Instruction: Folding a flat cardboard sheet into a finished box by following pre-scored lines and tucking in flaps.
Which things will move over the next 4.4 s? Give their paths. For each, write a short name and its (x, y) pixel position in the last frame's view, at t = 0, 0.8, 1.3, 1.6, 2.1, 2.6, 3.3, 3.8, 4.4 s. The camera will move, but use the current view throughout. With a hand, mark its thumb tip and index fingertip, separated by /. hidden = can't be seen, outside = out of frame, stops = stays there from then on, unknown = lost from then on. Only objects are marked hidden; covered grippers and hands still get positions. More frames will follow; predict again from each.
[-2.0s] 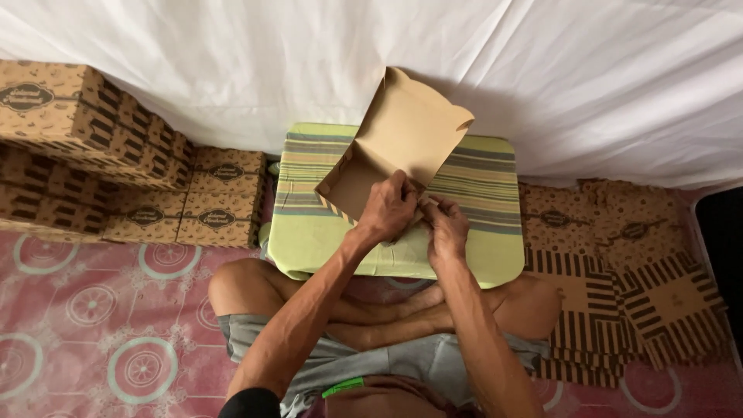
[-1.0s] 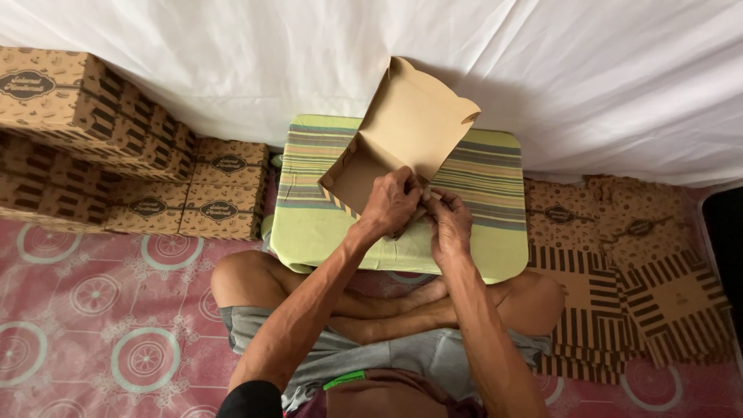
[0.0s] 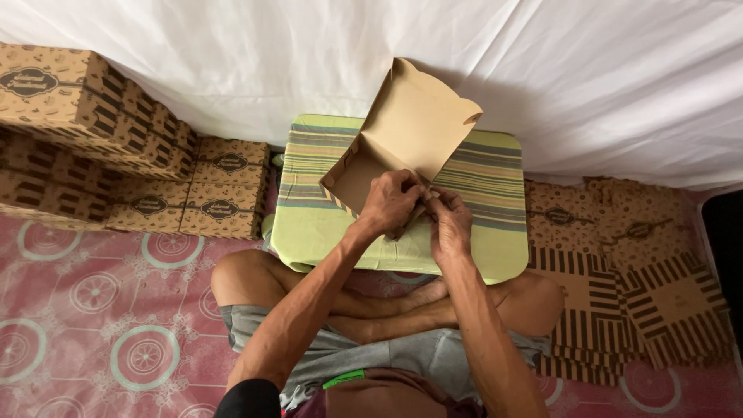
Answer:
left hand: (421, 192)/(422, 191) (420, 192)/(412, 187) (419, 193)/(409, 194) (416, 194)/(415, 198) (417, 197)/(418, 196) (416, 189)/(415, 189) (415, 188)/(411, 190) (407, 191)/(407, 198) (397, 180)/(393, 187)
right hand: (424, 193)/(434, 189) (427, 198)/(434, 190) (427, 197)/(433, 190) (426, 196)/(433, 190) (424, 196)/(433, 188) (426, 195)/(435, 188) (438, 196)/(440, 194) (433, 197)/(436, 194) (410, 194)/(418, 210)

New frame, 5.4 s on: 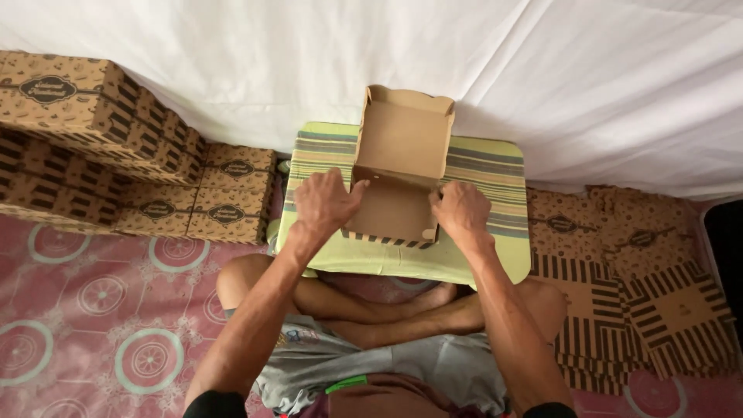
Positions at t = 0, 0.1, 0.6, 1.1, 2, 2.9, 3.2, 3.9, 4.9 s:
left hand: (365, 187)/(337, 193) (364, 186)/(346, 196) (348, 187)/(347, 194) (350, 185)/(347, 191) (347, 221)/(340, 236) (349, 212)/(337, 225) (362, 186)/(342, 196) (348, 188)/(345, 195) (367, 130)/(359, 126)
right hand: (440, 192)/(448, 214) (439, 193)/(446, 213) (438, 193)/(448, 214) (437, 191)/(446, 214) (431, 236)/(445, 255) (427, 217)/(450, 233) (433, 192)/(448, 215) (437, 191)/(446, 210) (450, 157)/(455, 143)

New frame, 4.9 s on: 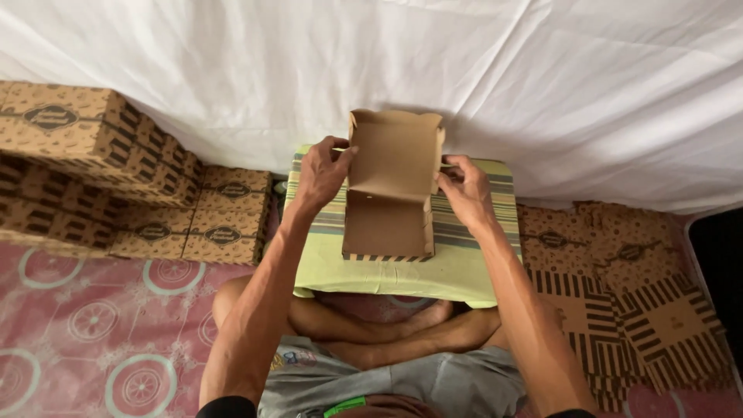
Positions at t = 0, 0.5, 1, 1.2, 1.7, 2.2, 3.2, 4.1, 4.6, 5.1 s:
brown printed cardboard box with hinged lid: (391, 192) (389, 209) (390, 218) (390, 218) (392, 202) (392, 206) (393, 235) (407, 231) stops
left hand: (357, 150)/(349, 146) (351, 187)/(349, 171) (343, 196)/(350, 185) (345, 195)/(351, 186) (344, 179)/(348, 168) (340, 190)/(340, 186) (346, 272)/(346, 233) (360, 227)/(365, 224) (359, 241)/(366, 231) (360, 240)/(362, 235)
right hand: (439, 174)/(444, 161) (444, 204)/(445, 185) (445, 209)/(446, 193) (446, 207)/(445, 190) (445, 186)/(445, 179) (447, 199)/(446, 191) (444, 268)/(454, 224) (413, 260)/(420, 238) (387, 238)/(386, 235) (378, 241)/(378, 242)

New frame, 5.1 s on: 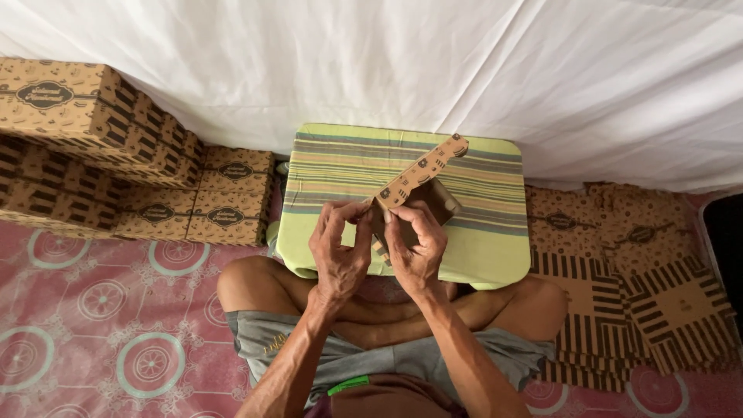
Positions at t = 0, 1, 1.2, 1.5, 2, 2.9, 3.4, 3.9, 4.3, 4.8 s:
left hand: (368, 210)/(371, 205) (371, 217)/(368, 214) (372, 216)/(373, 214) (366, 216)/(365, 212) (367, 217)/(366, 213) (370, 224)/(372, 218) (368, 223)/(371, 217) (367, 226)/(370, 221) (368, 227)/(370, 221) (366, 229)/(360, 220)
right hand: (386, 213)/(386, 213) (379, 219)/(382, 220) (379, 221)/(382, 222) (382, 219)/(379, 214) (376, 221)/(378, 216) (379, 230)/(381, 231) (378, 227)/(376, 227) (385, 225)/(382, 226) (380, 226)/(383, 228) (378, 224)/(376, 228)

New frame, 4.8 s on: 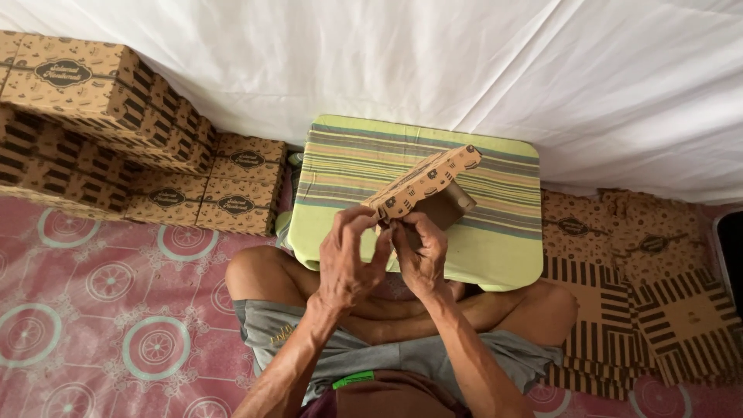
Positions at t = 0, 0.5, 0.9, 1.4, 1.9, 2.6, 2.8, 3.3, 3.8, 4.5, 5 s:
brown printed cardboard box with hinged lid: (425, 196) (427, 210) (429, 213) (429, 208) (430, 210) (419, 222) (416, 222) (391, 208) (377, 200) stops
left hand: (383, 227)/(378, 218) (371, 220)/(373, 220) (367, 220)/(372, 225) (370, 220)/(370, 211) (374, 209)/(372, 214) (362, 200)/(363, 206) (349, 183)/(356, 188) (346, 163)/(343, 151) (437, 212)/(432, 207) (428, 214)/(427, 213) (428, 216)/(425, 217)
right hand: (393, 223)/(391, 226) (382, 220)/(382, 222) (383, 221)/(386, 224) (379, 214)/(380, 217) (385, 212)/(382, 212) (466, 187)/(461, 172) (466, 198)/(461, 186) (458, 206)/(465, 195) (447, 206)/(448, 207) (441, 206)/(439, 204) (436, 209)/(437, 208)

